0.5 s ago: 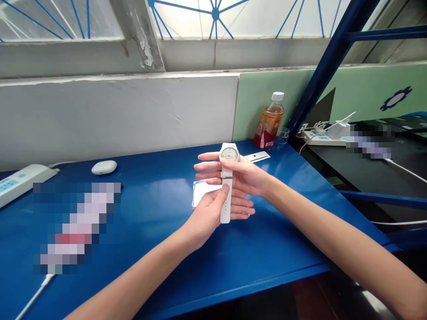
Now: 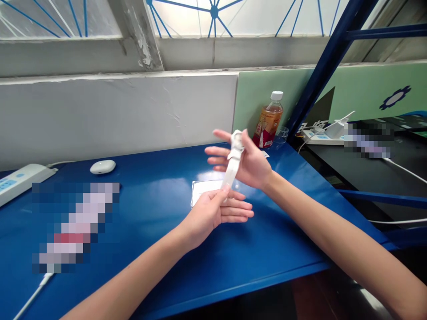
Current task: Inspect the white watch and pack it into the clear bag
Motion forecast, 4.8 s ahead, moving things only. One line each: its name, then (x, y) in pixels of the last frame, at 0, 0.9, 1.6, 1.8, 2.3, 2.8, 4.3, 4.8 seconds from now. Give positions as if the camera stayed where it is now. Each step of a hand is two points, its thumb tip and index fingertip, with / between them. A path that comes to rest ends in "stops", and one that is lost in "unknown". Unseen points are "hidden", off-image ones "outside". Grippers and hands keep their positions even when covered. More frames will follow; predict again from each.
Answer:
white wristwatch: (236, 149) (228, 168) (229, 177) (228, 178) (228, 177) (226, 177) (213, 167) (224, 182)
left hand: (234, 184)/(244, 200) (239, 187)/(238, 188) (238, 186)/(243, 198) (239, 187)/(242, 197) (237, 186)/(243, 195) (232, 186)/(246, 189) (210, 178)/(213, 172) (222, 188)/(222, 176)
right hand: (241, 131)/(215, 134) (221, 167)/(205, 149) (233, 136)/(199, 146) (233, 136)/(197, 146) (234, 133)/(198, 144) (230, 137)/(200, 154) (241, 160)/(227, 162) (230, 179)/(225, 178)

